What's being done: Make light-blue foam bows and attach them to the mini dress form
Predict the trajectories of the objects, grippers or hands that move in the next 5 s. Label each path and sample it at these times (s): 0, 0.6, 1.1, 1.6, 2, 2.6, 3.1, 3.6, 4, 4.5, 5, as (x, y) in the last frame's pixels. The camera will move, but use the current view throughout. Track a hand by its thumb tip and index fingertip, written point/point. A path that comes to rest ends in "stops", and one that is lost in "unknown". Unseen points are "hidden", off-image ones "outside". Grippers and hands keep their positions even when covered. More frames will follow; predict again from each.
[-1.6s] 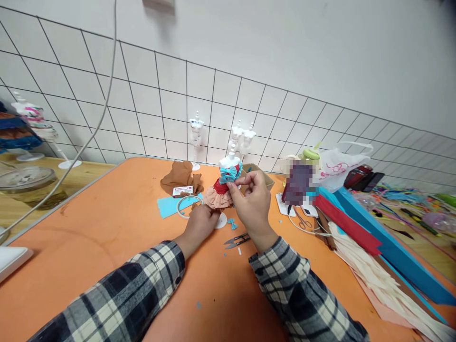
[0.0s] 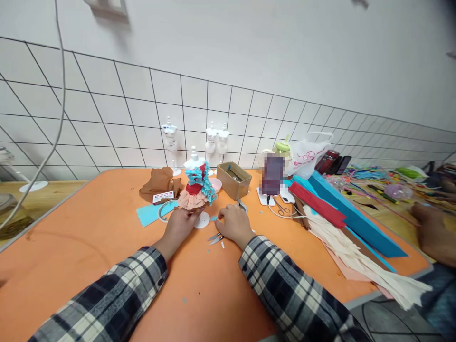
light-blue foam bow: (214, 219) (205, 254) stops
small white tape strip: hidden hidden (251, 229) (249, 230) (211, 243) (207, 244) (206, 241) (205, 238) (216, 231) hidden hidden
left hand: (201, 208)/(201, 210) (181, 222)/(190, 218) (177, 235)/(187, 234) (180, 235)/(191, 235) (207, 248)/(211, 233) (202, 249)/(208, 252) (200, 253)/(206, 259) (198, 238)/(208, 240) (205, 264)/(215, 227) (192, 249)/(199, 215) (196, 246)/(205, 224)
right hand: (217, 220)/(220, 220) (218, 234)/(214, 236) (254, 223)/(259, 228) (253, 231)/(255, 232) (217, 241)/(216, 242) (211, 247)/(208, 245) (208, 252)/(210, 251) (212, 249)/(202, 243) (218, 233)/(233, 207) (247, 221)/(252, 196) (250, 225)/(253, 198)

